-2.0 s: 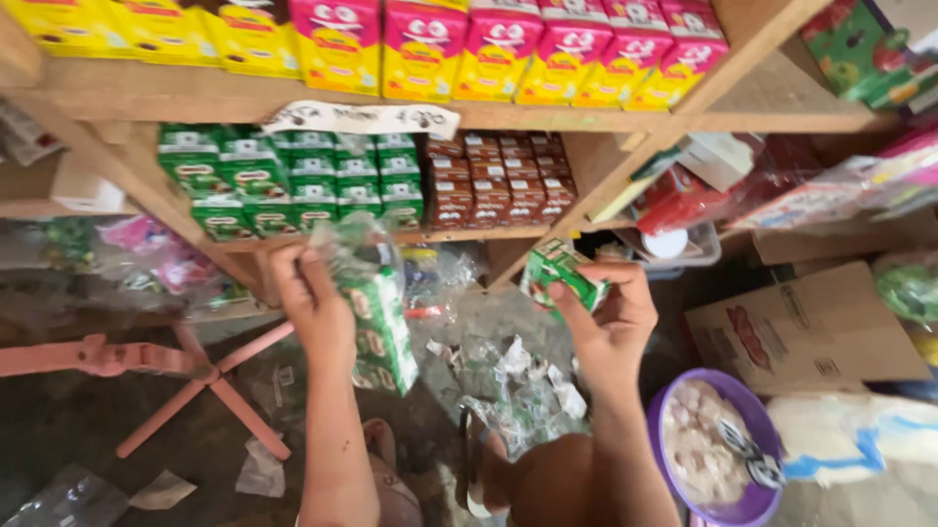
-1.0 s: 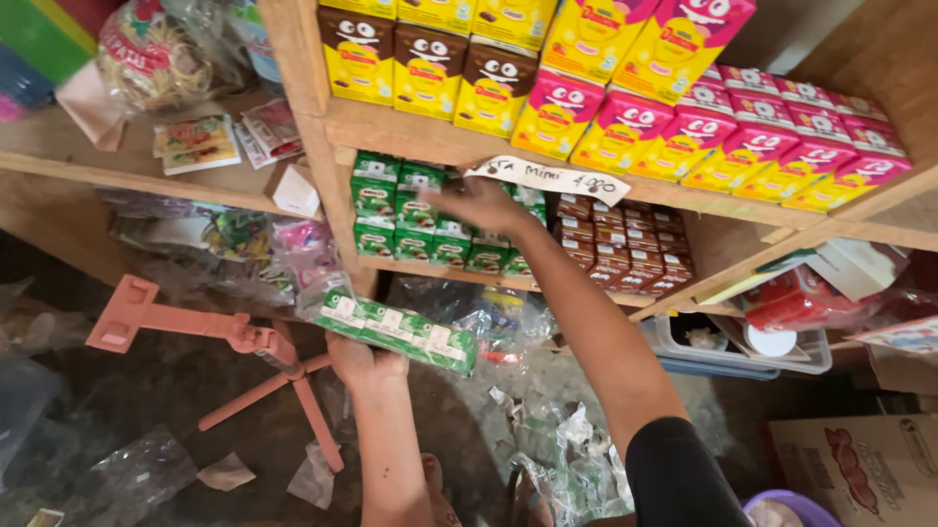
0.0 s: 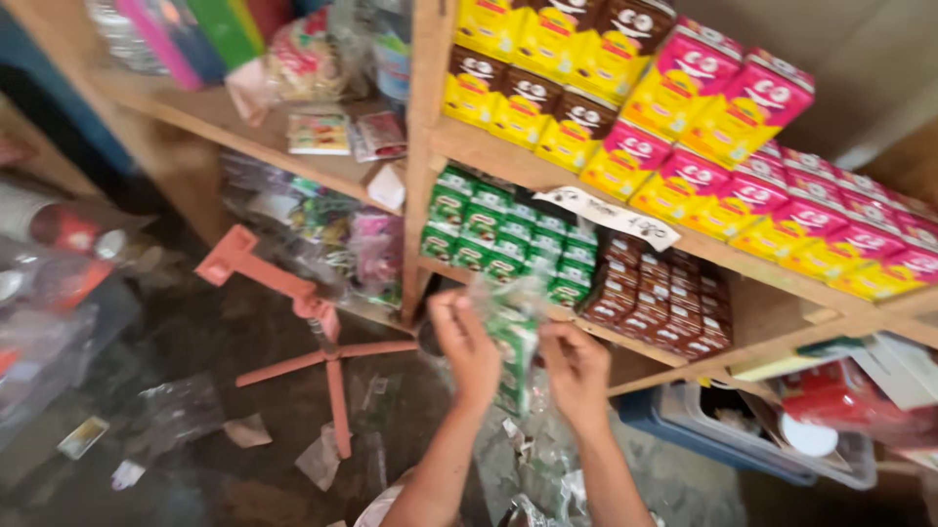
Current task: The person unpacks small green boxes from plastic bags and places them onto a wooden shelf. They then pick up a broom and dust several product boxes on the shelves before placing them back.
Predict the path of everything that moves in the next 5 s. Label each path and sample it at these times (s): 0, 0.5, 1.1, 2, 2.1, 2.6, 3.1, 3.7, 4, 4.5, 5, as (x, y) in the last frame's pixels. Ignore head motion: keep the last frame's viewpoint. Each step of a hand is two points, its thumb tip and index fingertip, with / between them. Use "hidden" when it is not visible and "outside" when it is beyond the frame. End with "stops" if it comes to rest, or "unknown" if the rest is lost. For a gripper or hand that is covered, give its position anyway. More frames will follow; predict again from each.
small green Milo carton: (511, 325) (533, 298) (526, 306) (545, 310) (548, 316) (615, 299) (505, 228) stops
small green Milo carton: (511, 362) (532, 325) (529, 337) (529, 351) (526, 351) (466, 307) (368, 305) (429, 298) (442, 320) (473, 312) (478, 313)
small green Milo carton: (511, 395) hidden hidden (536, 401) (528, 405) (479, 359) (404, 326) (454, 331) (468, 331) (491, 362) (487, 361)
clear plastic wrapper: (510, 322) (537, 303) (545, 308) (551, 329) (549, 326) (492, 288) (342, 265) (452, 257) (445, 284) (533, 313) (530, 299)
left hand: (463, 299)/(467, 301) (523, 321)/(501, 276) (544, 332)/(523, 301) (552, 343)/(544, 310) (557, 348)/(546, 301) (479, 312)/(459, 260) (336, 295)/(332, 271) (420, 303)/(396, 265) (449, 310)/(440, 295) (433, 295)/(476, 291) (453, 297)/(467, 293)
right hand: (542, 331)/(538, 332) (580, 330)/(571, 336) (592, 339)/(580, 344) (572, 348)/(580, 319) (554, 341)/(575, 309) (614, 305)/(613, 289) (495, 244)/(516, 201) (466, 304)/(477, 299) (513, 319)/(519, 320) (578, 311)/(584, 318) (572, 346)/(574, 330)

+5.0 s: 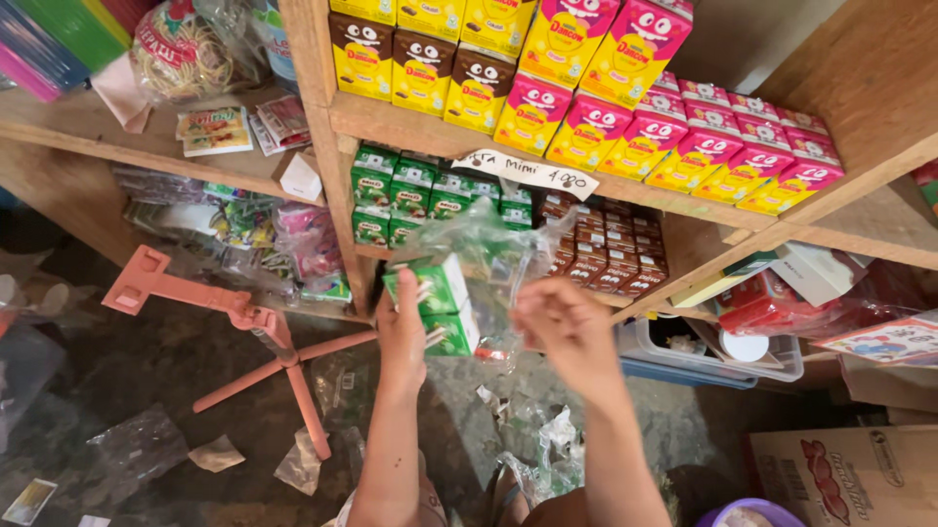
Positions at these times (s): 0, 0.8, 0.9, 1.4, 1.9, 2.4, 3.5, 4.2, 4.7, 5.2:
small green Milo carton: (432, 285) (557, 257) (547, 257) (510, 202) (486, 185) (481, 189) (481, 189) (481, 189) hidden hidden
small green Milo carton: (447, 331) (358, 321) (346, 318) (346, 310) (332, 304) (382, 303) (537, 328) (625, 307) (496, 214) (501, 208)
clear plastic wrapper: (481, 263) (334, 246) (313, 248) (305, 239) (293, 232) (333, 242) (474, 293) (558, 451) (558, 451) hidden
left hand: (403, 273)/(418, 267) (279, 312)/(309, 302) (264, 317)/(296, 304) (268, 309)/(299, 291) (252, 305)/(288, 291) (332, 289)/(333, 283) (434, 304)/(447, 328) (619, 416)/(615, 364) (445, 278)/(417, 249) (468, 288)/(448, 246)
right hand: (524, 302)/(524, 286) (604, 253)/(551, 240) (589, 243)/(551, 236) (509, 201)/(513, 179) (442, 217)/(459, 171) (458, 253)/(454, 235) (564, 335)/(565, 317) (679, 286)/(612, 274) (493, 222)/(507, 190) (514, 276)/(522, 235)

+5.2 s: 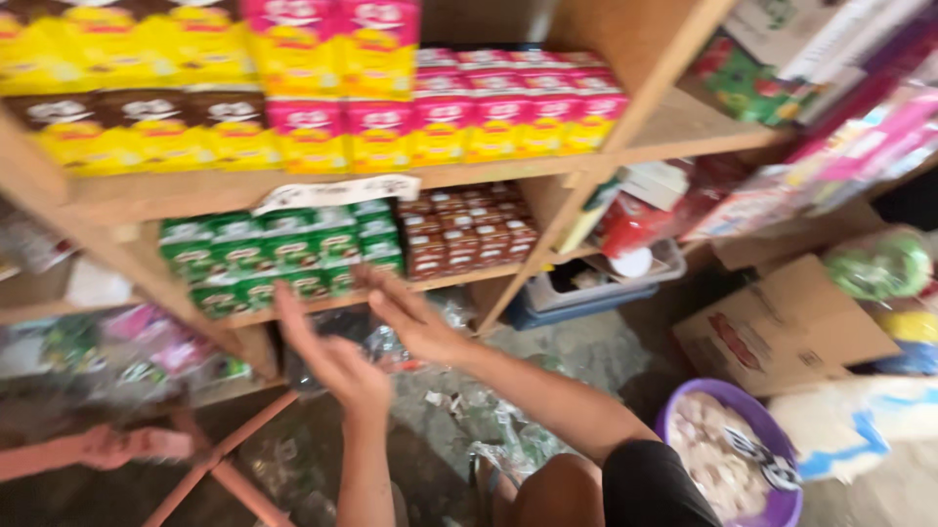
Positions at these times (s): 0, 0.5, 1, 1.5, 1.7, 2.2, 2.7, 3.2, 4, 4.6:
feather duster with wooden handle: hidden (592, 443) (592, 443) (592, 443) (596, 445) (606, 424) (607, 159) (644, 121) (642, 312) (585, 70)
left hand: (333, 326)/(297, 292) (401, 311)/(435, 272) (434, 295)/(433, 280) (392, 299)/(386, 282) (375, 321)/(381, 309) (488, 324)/(493, 314) (694, 261)/(689, 239) unknown
right hand: (375, 295)/(370, 251) (516, 309)/(515, 275) (712, 269)/(709, 268) (698, 461)/(693, 468) (643, 471)/(635, 439) (665, 461)/(654, 435) (757, 137)/(754, 124) outside outside/(924, 139) (739, 6)/outside

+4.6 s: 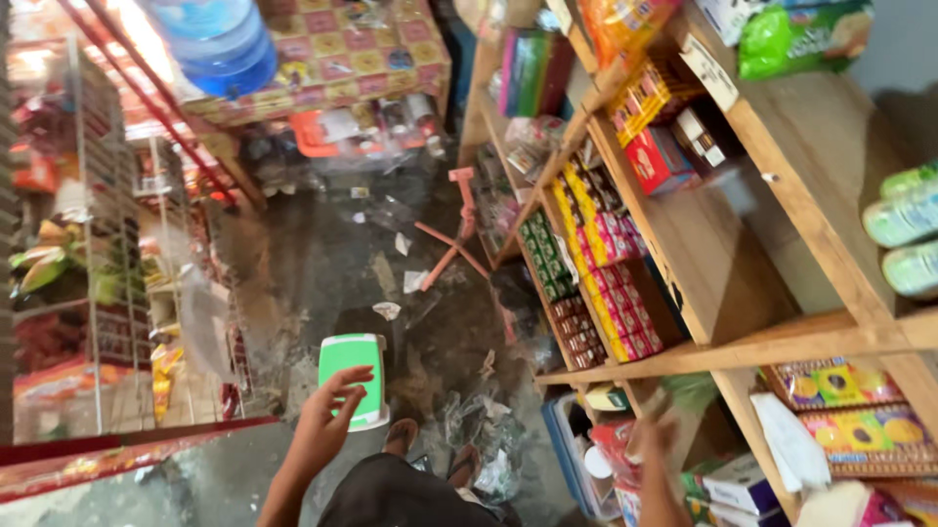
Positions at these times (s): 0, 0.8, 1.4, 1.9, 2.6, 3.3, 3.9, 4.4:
feather duster with wooden handle: (683, 395) (585, 388) (588, 483) outside outside (444, 372) outside outside
purple, white and green Flimty box: (733, 486) (733, 486) (733, 486) outside (698, 501) (444, 394) (685, 476) (649, 416)
left hand: (362, 390)/(369, 369) (380, 402)/(390, 378) (522, 439)/(533, 423) outside/(734, 500) (639, 497)/(649, 464) (423, 411)/(424, 372) (644, 475)/(649, 438) (652, 414)/(633, 404)
right hand: (639, 402)/(677, 417) (619, 453)/(620, 455) outside outside outside (495, 484)/(501, 466) outside outside

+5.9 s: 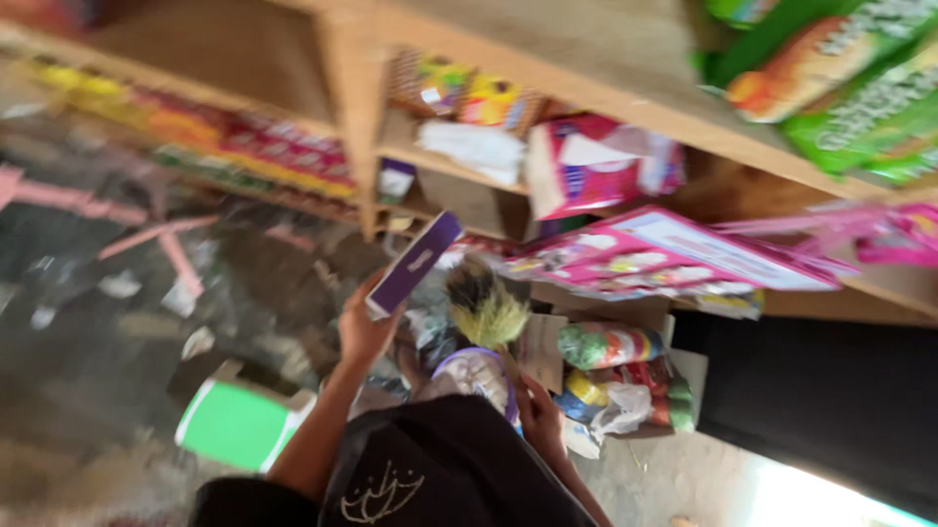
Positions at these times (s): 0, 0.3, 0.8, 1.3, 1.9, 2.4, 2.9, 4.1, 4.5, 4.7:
feather duster with wooden handle: (485, 305) (226, 373) (114, 385) (60, 408) outside (0, 406) outside outside outside outside
purple, white and green Flimty box: (415, 263) (225, 356) outside outside outside (35, 526) outside outside outside (8, 511)
left hand: (397, 306)/(379, 276) (239, 414)/(200, 394) outside outside outside outside outside outside outside outside
right hand: (519, 393)/(525, 375) (361, 380)/(354, 381) (242, 398)/(239, 379) (192, 401)/(171, 384) (121, 474)/(116, 487) (146, 450)/(138, 412) (8, 516)/outside (77, 417)/(52, 386) (23, 512)/(56, 525) (33, 483)/(45, 523)

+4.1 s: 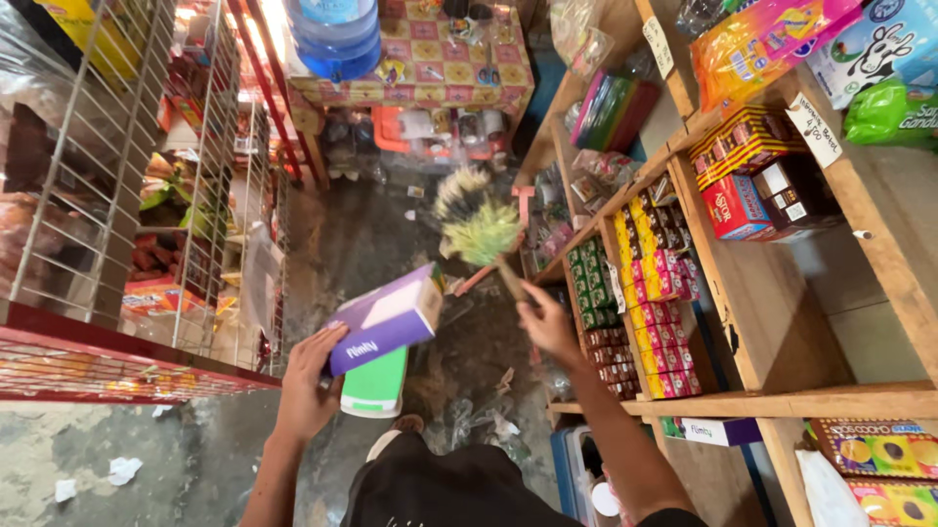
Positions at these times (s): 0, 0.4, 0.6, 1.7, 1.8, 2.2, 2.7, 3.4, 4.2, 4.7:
feather duster with wooden handle: (476, 222) (413, 245) (464, 251) (588, 413) (613, 445) (663, 518) outside outside (633, 404) (442, 254)
purple, white and green Flimty box: (384, 321) (413, 333) (427, 287) (601, 367) (640, 409) (715, 433) (699, 420) (698, 405) stops
purple, white and green Flimty box: (766, 522) (766, 522) (766, 522) (766, 522) (766, 522) hidden hidden hidden (552, 350) (393, 312)
left hand: (344, 375)/(344, 327) (353, 357)/(371, 327) (352, 328)/(326, 301) (570, 399)/(565, 366) (599, 425)/(607, 387) (685, 447)/(704, 419) (720, 438)/(697, 410) outside (525, 376)/(528, 344) (384, 343)/(373, 315)
right hand: (518, 299)/(520, 276) (475, 307)/(461, 324) (493, 304)/(468, 320) (576, 462)/(580, 464) (594, 500)/(596, 498) outside outside outside (629, 511)/(645, 490) (497, 349)/(492, 325)

